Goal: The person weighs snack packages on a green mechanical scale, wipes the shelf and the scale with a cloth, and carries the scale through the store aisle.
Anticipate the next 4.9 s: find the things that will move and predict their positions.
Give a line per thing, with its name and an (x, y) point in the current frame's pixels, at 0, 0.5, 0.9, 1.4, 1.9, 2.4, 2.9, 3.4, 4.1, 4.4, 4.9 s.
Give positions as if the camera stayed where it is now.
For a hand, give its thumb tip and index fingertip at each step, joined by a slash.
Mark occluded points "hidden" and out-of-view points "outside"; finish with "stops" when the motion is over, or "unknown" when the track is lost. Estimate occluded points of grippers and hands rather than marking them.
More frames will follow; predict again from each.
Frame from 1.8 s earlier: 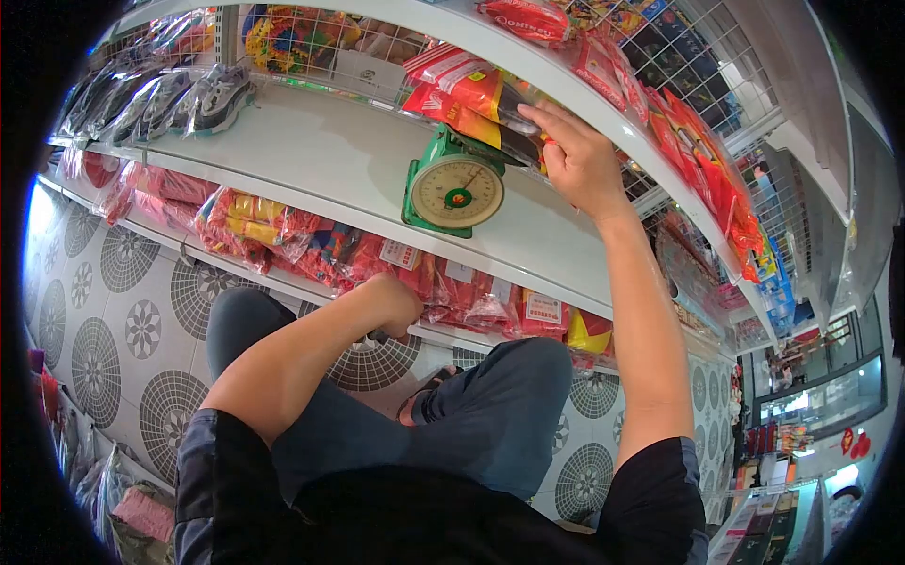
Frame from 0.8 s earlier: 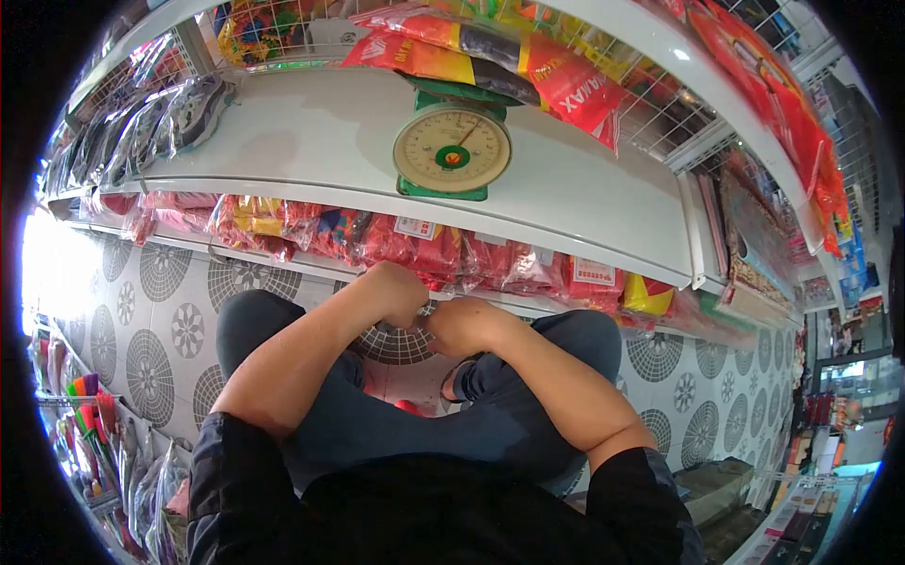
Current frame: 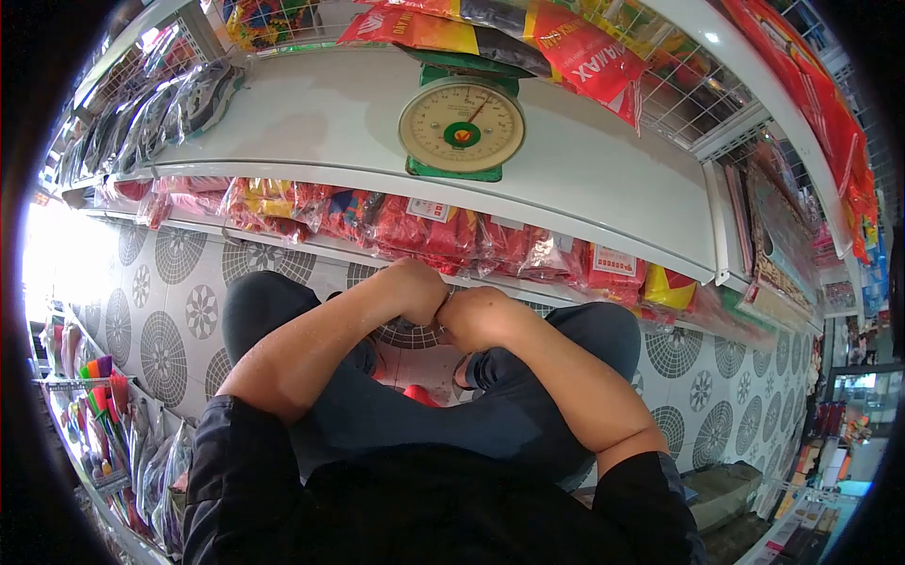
red and orange snack package: (502, 16) (502, 16) (502, 16) (502, 16) (502, 16) (502, 16) (532, 13) (411, 166) (487, 253) (495, 277) (845, 314)
red and orange snack package: (481, 42) (481, 42) (481, 42) (481, 42) (481, 42) (481, 42) (505, 43) (407, 238) (437, 232) (453, 247) (773, 213)
dark gray cloth: hidden hidden hidden hidden (405, 313) (391, 309) (391, 300) (378, 343) (400, 387) (386, 372) (362, 354)
left hand: (429, 323)/(427, 307) (415, 312)/(417, 305) (415, 315)/(418, 306) (410, 315)/(417, 309) (419, 317)/(428, 300) (407, 315)/(413, 288) (439, 293)/(464, 248) (405, 306)/(388, 111) (392, 341)/(500, 249) (386, 343)/(489, 292) (442, 363)/(519, 278)
right hand: (451, 342)/(452, 330) (441, 345)/(446, 324) (448, 344)/(444, 329) (446, 343)/(446, 327) (450, 311)/(445, 297) (569, 53)/outside (578, 62)/outside (498, 259)/(419, 209) (475, 415)/(562, 245) (474, 409)/(507, 282) (663, 444)/(749, 332)

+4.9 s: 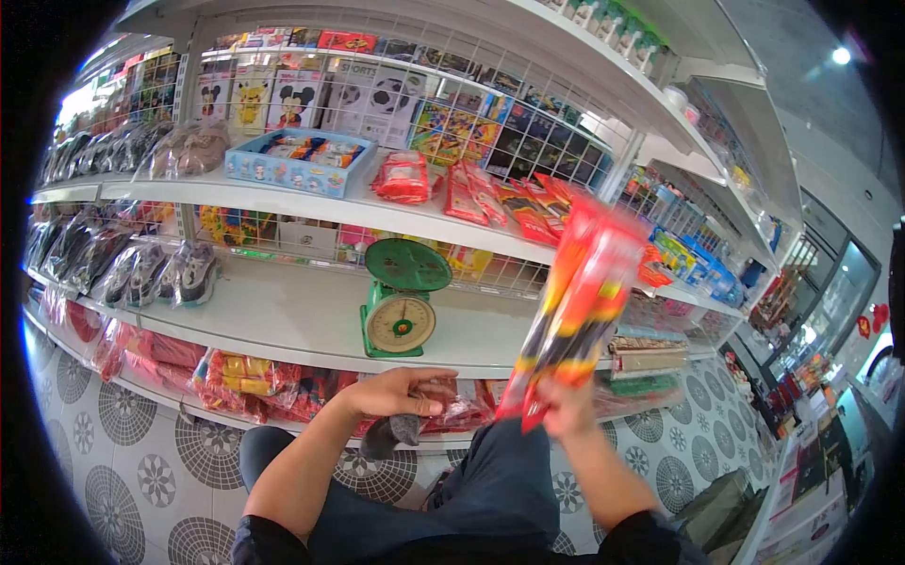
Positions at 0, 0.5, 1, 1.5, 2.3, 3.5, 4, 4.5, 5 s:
red and orange snack package: (583, 311) (543, 164) (523, 195) (496, 213) stops
red and orange snack package: (554, 304) (546, 209) hidden hidden hidden hidden hidden hidden hidden
dark gray cloth: (392, 432) (394, 447) (384, 445) (412, 404) (371, 383) (186, 326) (176, 321) (246, 319) (238, 316)
left hand: (442, 410)/(459, 376) (442, 442)/(451, 404) (425, 444)/(441, 413) (421, 369)/(419, 364) (362, 380)/(369, 377) (192, 340)/(189, 323) (184, 336)/(181, 318) (250, 338)/(251, 316) (241, 335)/(241, 313)
right hand: (541, 387)/(549, 341) (555, 187)/(550, 187) (521, 208)/(528, 188) (427, 376)/(424, 327) (373, 394)/(375, 373) (371, 444)/(373, 441) (378, 454)/(380, 450) (371, 469)/(374, 464) (382, 464)/(382, 460)

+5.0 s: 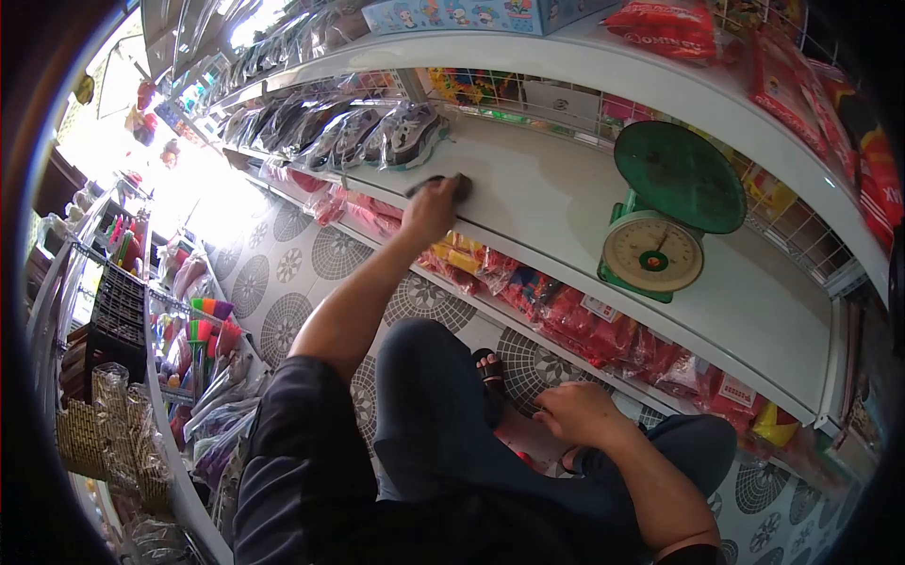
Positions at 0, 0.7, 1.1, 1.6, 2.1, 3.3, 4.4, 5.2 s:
green mechanical scale: (665, 215) (665, 215) (665, 215) (665, 215) (665, 215) (549, 160) (442, 213) (432, 217)
dark gray cloth: (448, 186) (540, 178) (582, 187) (543, 402) (578, 415) (676, 380) (555, 439) (563, 286)
left hand: (449, 208)/(454, 183) (545, 190)/(549, 175) (580, 210)/(599, 188) (547, 394)/(566, 388) (603, 144)/(619, 175) (478, 121)/(498, 99) (326, 219)/(351, 186) (320, 223)/(350, 187)
right hand: (541, 416)/(546, 409) (543, 416)/(549, 409) (546, 431)/(554, 421) (565, 414)/(580, 366) (598, 415)/(592, 403) (707, 375)/(702, 361) (568, 415)/(548, 402) (516, 319)/(498, 307)

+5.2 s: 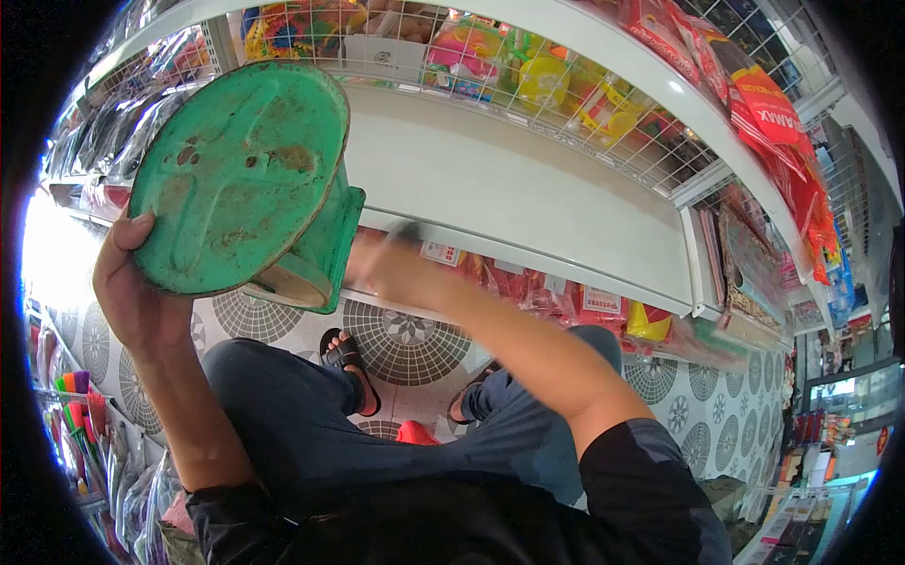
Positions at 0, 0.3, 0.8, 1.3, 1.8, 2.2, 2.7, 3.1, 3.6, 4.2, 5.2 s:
green mechanical scale: (254, 188) (235, 199) (240, 198) (241, 212) (395, 257) (512, 325) (554, 352) (613, 359) (755, 434) (830, 423) (836, 412)
dark gray cloth: (404, 237) (408, 260) (424, 124) (509, 211) (597, 469) (667, 405) (633, 400) (600, 395) hidden hidden hidden
left hand: (134, 224)/(163, 171) (123, 233)/(151, 181) (137, 229)/(160, 177) (128, 235)/(143, 190) (277, 270)/(325, 196) (487, 347)/(521, 277) (570, 322)/(577, 304) (676, 347)/(643, 299) (847, 429)/(813, 380) unknown
right hand: (362, 285)/(340, 276) (455, 265)/(428, 238) (432, 144)/(428, 133) (528, 237)/(516, 205) (607, 460)/(600, 462) (677, 396)/(677, 391) (628, 190)/(627, 181) (608, 395)/(601, 393) (599, 553)/(582, 562) outside/(621, 562) (753, 544)/(748, 550)

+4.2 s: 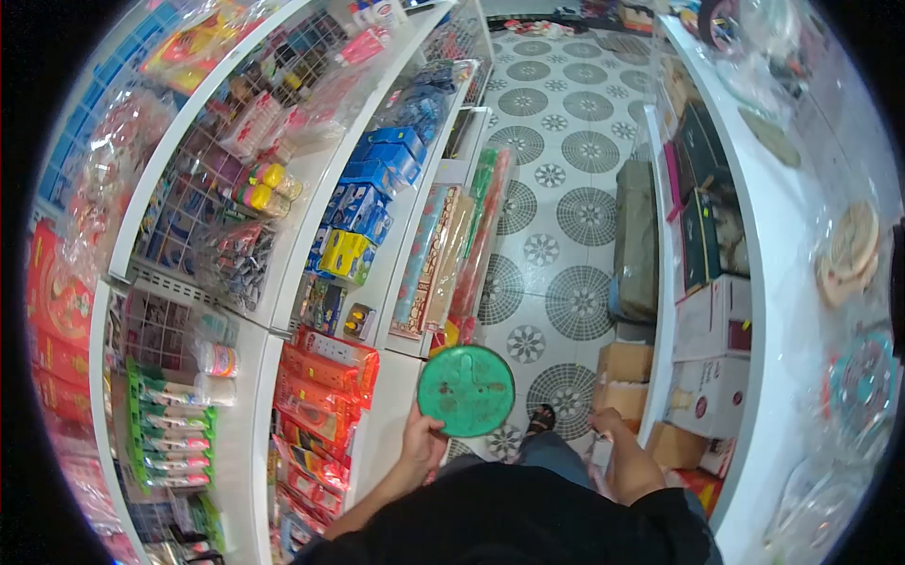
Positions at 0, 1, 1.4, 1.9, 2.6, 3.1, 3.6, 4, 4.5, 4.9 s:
green mechanical scale: (465, 391) (515, 156) (527, 112) (530, 83) (522, 34) (534, 15) (526, 11) (555, 8) (597, 21) (613, 27)
dark gray cloth: hidden hidden hidden (634, 155) (628, 84) (622, 52) hidden hidden hidden hidden
left hand: (440, 425)/(434, 384) (494, 170)/(499, 158) (517, 120)/(512, 115) (526, 88)/(516, 89) (519, 35)/(514, 38) (536, 17)/(526, 21) (535, 11)/(517, 17) (570, 8)/(554, 14) (611, 20)/(602, 29) (626, 25)/(616, 34)
right hand: (592, 422)/(591, 420) (625, 322)/(626, 332) (636, 255)/(636, 262) (620, 148)/(618, 152) (622, 143)/(625, 151) (610, 51)/(613, 54) (593, 41)/(596, 44) (589, 32)/(592, 34) (589, 37)/(589, 38) (606, 38)/(606, 40)

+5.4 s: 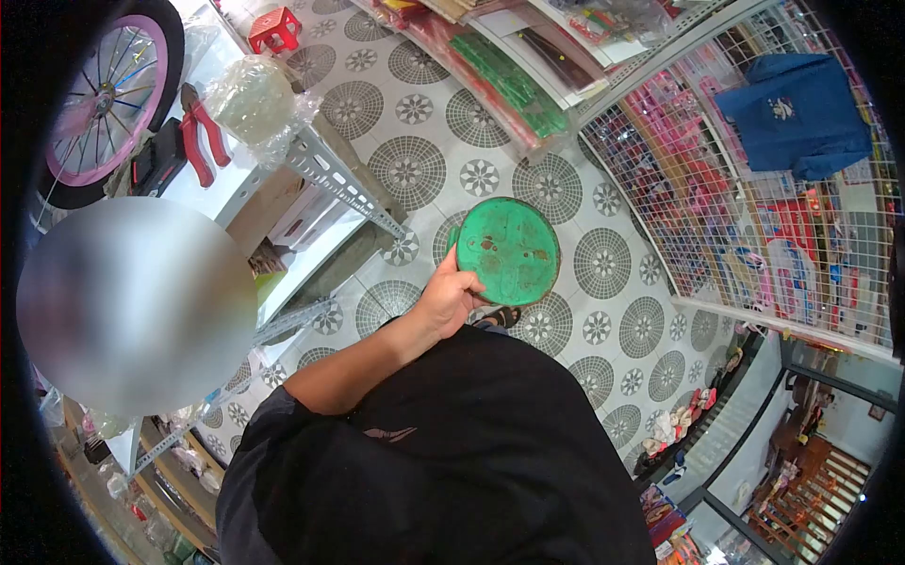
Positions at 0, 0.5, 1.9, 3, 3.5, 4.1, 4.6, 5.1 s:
green mechanical scale: (506, 251) (504, 259) (586, 336) (684, 388) (659, 433) (738, 252) (741, 142) (725, 140)
dark gray cloth: hidden hidden hidden (652, 413) (629, 446) (749, 326) (799, 215) (801, 187)
left hand: (480, 285)/(485, 237) (478, 293)/(482, 246) (547, 349)/(574, 306) (525, 300)/(513, 296) (658, 334)/(658, 317) (669, 259)/(688, 256) (675, 73)/(695, 108) (643, 107)/(659, 126)
right hand: (554, 397)/(551, 398) (560, 392)/(557, 394) (588, 370)/(582, 356) (674, 401)/(674, 392) (650, 441)/(651, 433) (771, 301)/(763, 286) (796, 183)/(783, 165) (790, 152)/(774, 143)

